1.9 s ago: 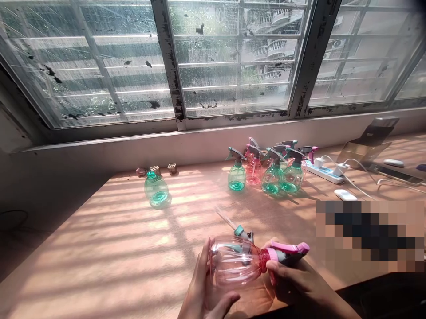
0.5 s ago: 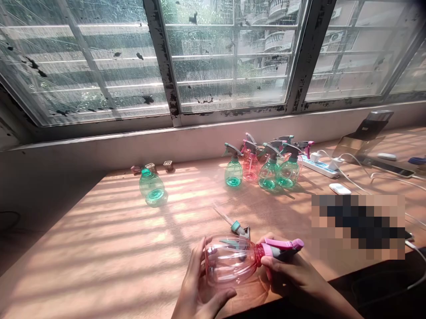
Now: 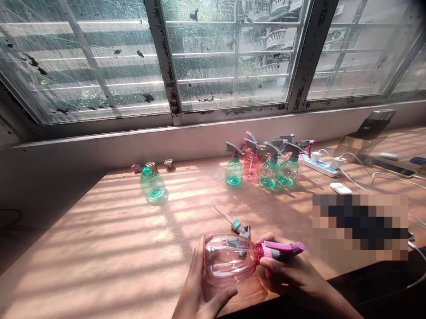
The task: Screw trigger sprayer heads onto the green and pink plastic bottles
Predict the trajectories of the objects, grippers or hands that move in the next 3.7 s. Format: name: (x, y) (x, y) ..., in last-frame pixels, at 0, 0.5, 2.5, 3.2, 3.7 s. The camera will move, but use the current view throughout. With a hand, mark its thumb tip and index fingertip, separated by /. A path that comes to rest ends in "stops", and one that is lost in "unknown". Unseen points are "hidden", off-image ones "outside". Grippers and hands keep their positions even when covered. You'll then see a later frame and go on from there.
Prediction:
left hand: (229, 285)/(207, 236) (228, 287)/(204, 236) (221, 282)/(204, 236) (224, 280)/(206, 236) (221, 281)/(207, 237)

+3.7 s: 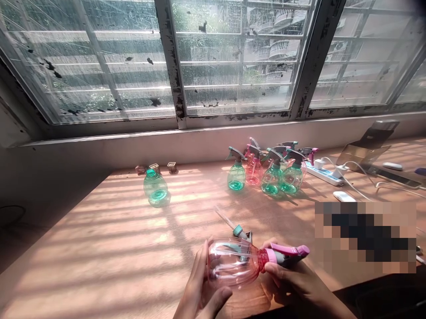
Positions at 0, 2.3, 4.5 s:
left hand: (222, 286)/(208, 241) (232, 308)/(206, 242) (229, 294)/(209, 241)

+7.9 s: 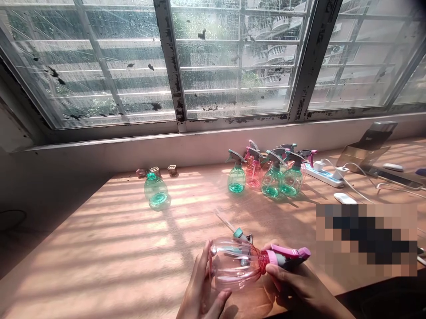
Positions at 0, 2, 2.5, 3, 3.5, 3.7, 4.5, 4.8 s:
pink translucent plastic bottle: (236, 265) (236, 270) (237, 270) (235, 268) (237, 265) (237, 266) (235, 264) (236, 256)
left hand: (224, 287)/(208, 243) (226, 294)/(206, 244) (229, 298)/(208, 244) (228, 294)/(205, 243) (225, 296)/(208, 244) (224, 288)/(211, 245) (219, 284)/(210, 245) (217, 276)/(211, 245)
right hand: (267, 262)/(259, 262) (271, 264)/(261, 260) (271, 262)/(262, 260) (269, 268)/(266, 276) (271, 258)/(270, 275) stops

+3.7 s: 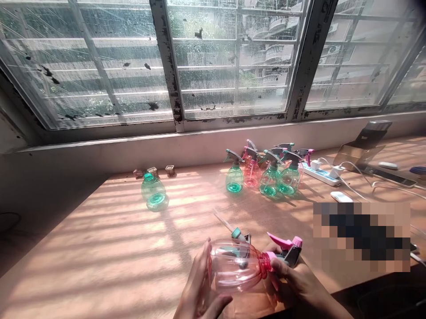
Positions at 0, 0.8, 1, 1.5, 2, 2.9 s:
pink translucent plastic bottle: (236, 266) (233, 264) (234, 256) (240, 260) (230, 266) (220, 264)
pink and gray trigger sprayer head: (287, 252) (285, 253) (286, 254) (289, 248) (288, 275) (275, 269)
left hand: (222, 288)/(209, 245) (217, 285)/(209, 246) (215, 276)/(210, 246) (212, 278)/(214, 265) (208, 272)/(209, 261) (202, 274)/(189, 241)
right hand: (271, 257)/(267, 275) (269, 260)/(266, 271) (267, 259)/(267, 273) (272, 251)/(267, 261) (262, 278)/(259, 268) (269, 273)/(258, 251)

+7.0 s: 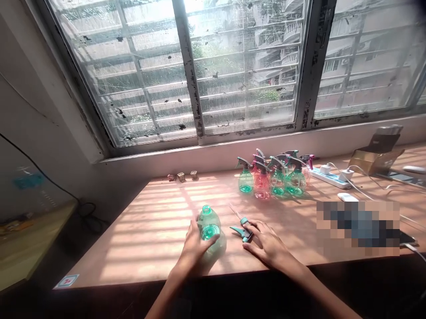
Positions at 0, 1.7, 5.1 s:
green translucent plastic bottle: (209, 226) (210, 230) (238, 233)
teal and gray trigger sprayer head: (246, 232) (271, 217) (273, 224)
left hand: (212, 227)/(207, 217) (209, 238)/(195, 219) unknown
right hand: (244, 244)/(241, 226) (273, 211)/(268, 219) (258, 230)/(257, 225)

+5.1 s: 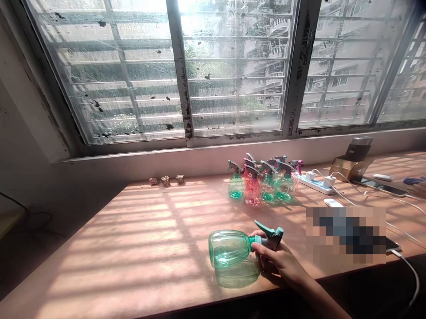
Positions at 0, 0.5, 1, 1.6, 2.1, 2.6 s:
green translucent plastic bottle: (230, 249) (229, 250) (229, 252) (229, 247) (226, 254) (228, 258)
right hand: (254, 244)/(251, 238) (253, 246)/(250, 240) (254, 246)/(251, 239) (254, 246)/(252, 240) (254, 256)/(250, 245) (255, 252)/(252, 243)

